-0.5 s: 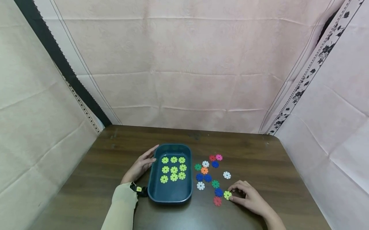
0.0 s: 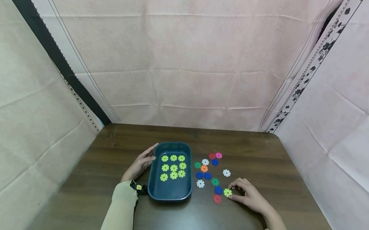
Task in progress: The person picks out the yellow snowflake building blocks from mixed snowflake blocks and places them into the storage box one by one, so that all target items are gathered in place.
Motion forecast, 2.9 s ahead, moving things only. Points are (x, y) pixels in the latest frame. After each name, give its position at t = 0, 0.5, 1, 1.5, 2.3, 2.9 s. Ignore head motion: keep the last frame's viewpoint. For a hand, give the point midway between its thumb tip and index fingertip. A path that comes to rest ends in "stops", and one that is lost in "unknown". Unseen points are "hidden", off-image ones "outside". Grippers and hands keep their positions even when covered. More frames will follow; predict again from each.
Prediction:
yellow snowflake block: (228, 192) (227, 189) (214, 184) (181, 181) (164, 188) (163, 192)
right hand: (227, 193) (229, 190) (216, 183) (182, 179) (162, 184) (162, 185)

